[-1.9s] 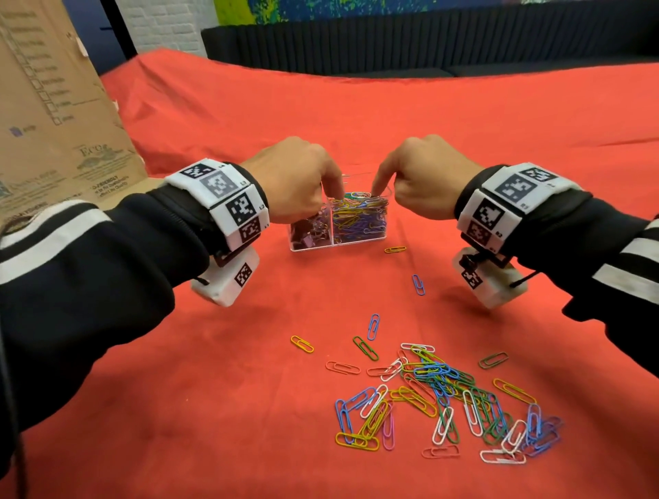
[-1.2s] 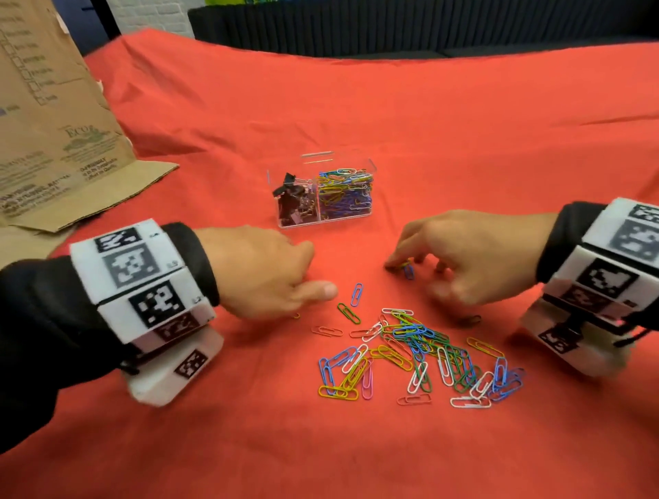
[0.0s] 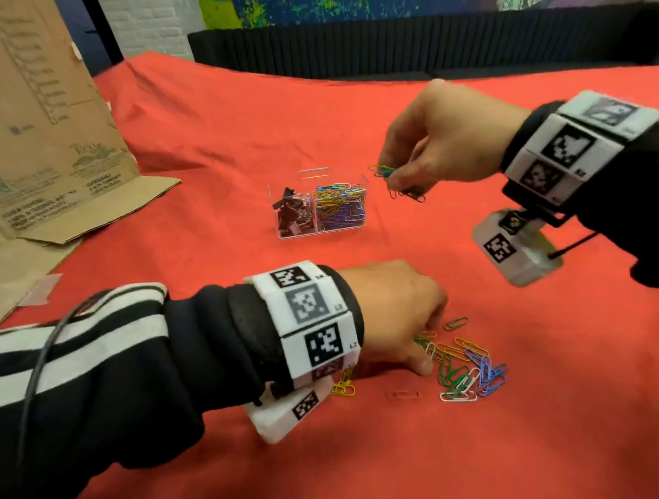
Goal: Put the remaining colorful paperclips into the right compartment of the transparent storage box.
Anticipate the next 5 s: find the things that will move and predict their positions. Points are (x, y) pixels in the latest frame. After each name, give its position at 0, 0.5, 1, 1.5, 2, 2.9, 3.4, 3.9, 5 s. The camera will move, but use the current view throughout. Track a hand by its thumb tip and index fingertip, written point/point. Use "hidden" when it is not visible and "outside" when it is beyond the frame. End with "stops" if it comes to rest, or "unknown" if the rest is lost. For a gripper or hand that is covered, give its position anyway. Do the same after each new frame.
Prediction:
bunch of colorful paperclips: (397, 181) (331, 176) hidden hidden hidden hidden hidden hidden hidden
bunch of colorful paperclips: (424, 342) (407, 333) (414, 323) (378, 252) (346, 156) hidden hidden hidden hidden
bunch of colorful paperclips: (458, 370) (458, 370) (458, 370) (458, 370) (458, 370) (458, 370) (458, 370) (454, 356) (378, 192)
bunch of colorful paperclips: (344, 381) (344, 381) (344, 381) (344, 381) (344, 381) (344, 381) (344, 381) (338, 371) (331, 320)
left hand: (435, 370)/(429, 322) (398, 336)/(412, 326) (413, 328)/(420, 315) (380, 266)/(386, 256) (347, 168)/(347, 161) (320, 173)/(339, 180) (342, 243)/(337, 234) (392, 375)/(389, 311) (344, 313)/(341, 309)
right hand: (390, 184)/(385, 178) (334, 173)/(323, 170) (365, 172)/(335, 184) (399, 141)/(357, 147) (404, 174)/(374, 181) (384, 166)/(353, 167) (425, 285)/(383, 285) (456, 390)/(397, 341) (381, 190)/(375, 185)

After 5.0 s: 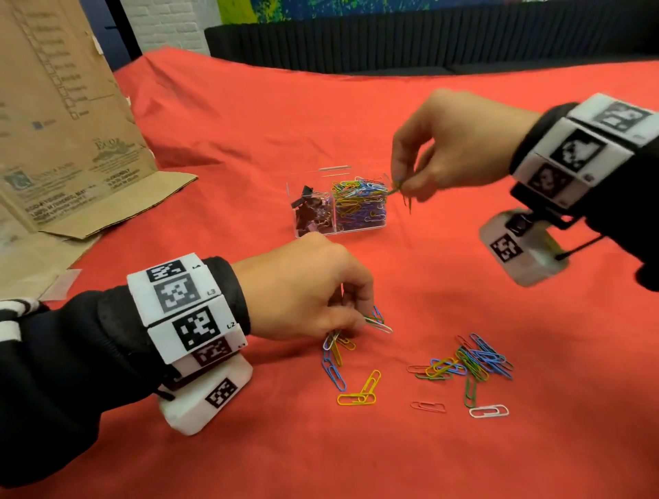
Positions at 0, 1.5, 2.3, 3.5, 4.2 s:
bunch of colorful paperclips: (403, 192) (375, 180) hidden hidden hidden
bunch of colorful paperclips: (352, 327) (346, 181) hidden hidden hidden
left hand: (366, 321)/(363, 316) (361, 173)/(362, 156) (313, 179)/(343, 186) (315, 176)/(347, 184) (324, 190)/(352, 185)
right hand: (407, 191)/(401, 185) (389, 173)/(369, 175) (401, 177)/(369, 186) (402, 182)/(362, 183) (400, 195)/(363, 187)

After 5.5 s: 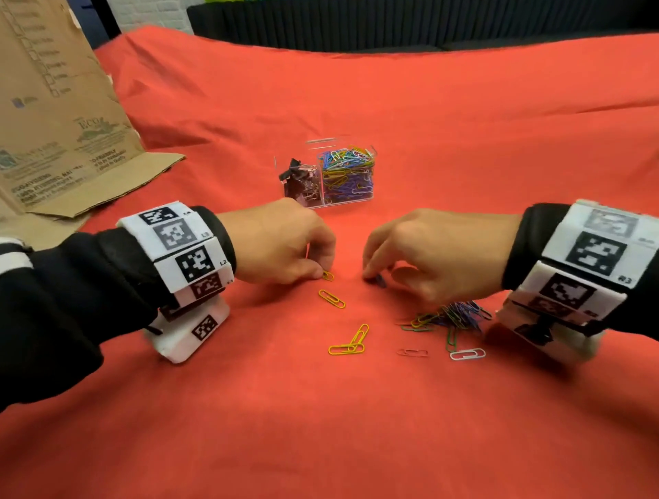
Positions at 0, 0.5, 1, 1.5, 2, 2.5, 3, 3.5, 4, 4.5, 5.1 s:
bunch of yellow paperclips: (327, 283) (362, 327) (370, 278) hidden hidden hidden hidden hidden hidden hidden hidden
bunch of mostly blue paperclips: (465, 314) (465, 322) (467, 317) (464, 270) (365, 133) (352, 149) hidden hidden hidden hidden hidden
yellow paperclip: (346, 350) (346, 350) (346, 350) (346, 350) (346, 350) (346, 350) (346, 350) (346, 350) (346, 350) (361, 314) (457, 344)
bunch of colorful paperclips: (423, 322) (423, 322) (423, 322) (423, 322) (423, 322) (423, 322) (423, 322) (423, 322) (423, 322) (423, 322) (454, 335)
left hand: (323, 273)/(323, 272) (373, 347)/(376, 319) (358, 266)/(372, 268) (351, 140)/(359, 136) (327, 135)/(336, 127) (334, 152)/(344, 149) (325, 144)/(345, 139) (309, 146)/(334, 145) (296, 145)/(318, 147) (357, 327)/(353, 307) (441, 347)/(425, 323)
right hand: (405, 274)/(362, 282) (470, 353)/(423, 329) (471, 326)/(449, 328) (458, 265)/(449, 268) (363, 129)/(357, 126) (353, 147)/(343, 144) (393, 144)/(362, 149) (400, 144)/(362, 152) (400, 198)/(359, 201) (463, 271)/(424, 282) (468, 329)/(451, 326)

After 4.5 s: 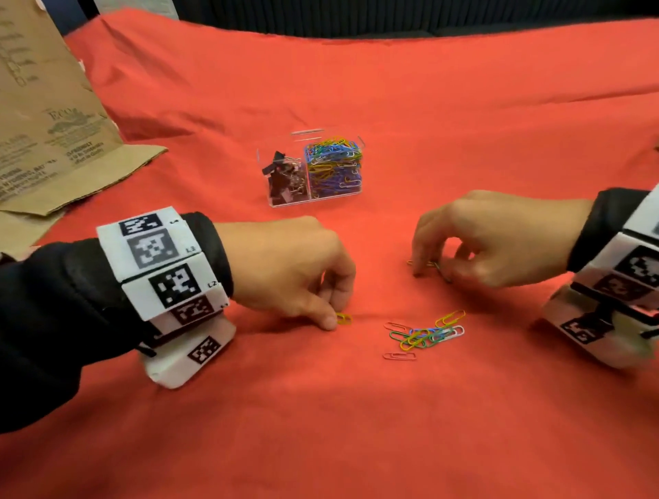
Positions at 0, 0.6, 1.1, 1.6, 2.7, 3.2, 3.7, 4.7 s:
transparent storage box: (313, 172) (313, 172) (313, 172) (313, 172) (313, 172) (313, 172) (313, 172) (328, 276)
yellow paperclip: (342, 318) (418, 333) (378, 234) (333, 120) hidden hidden hidden hidden
bunch of colorful paperclips: (425, 335) (439, 334) (434, 328) (434, 325) (337, 139) hidden hidden hidden
left hand: (343, 327)/(339, 306) (428, 347)/(412, 322) (367, 241)/(361, 248) (330, 128)/(327, 132) (284, 127)/(313, 132) (281, 131)/(320, 130) (296, 135)/(281, 116) (277, 303)/(281, 255)
right hand: (451, 267)/(412, 279) (456, 328)/(439, 325) (455, 314)/(429, 317) (428, 335)/(409, 338) (335, 128)/(327, 120) (371, 121)/(341, 131) (365, 135)/(346, 111) (396, 301)/(393, 246)

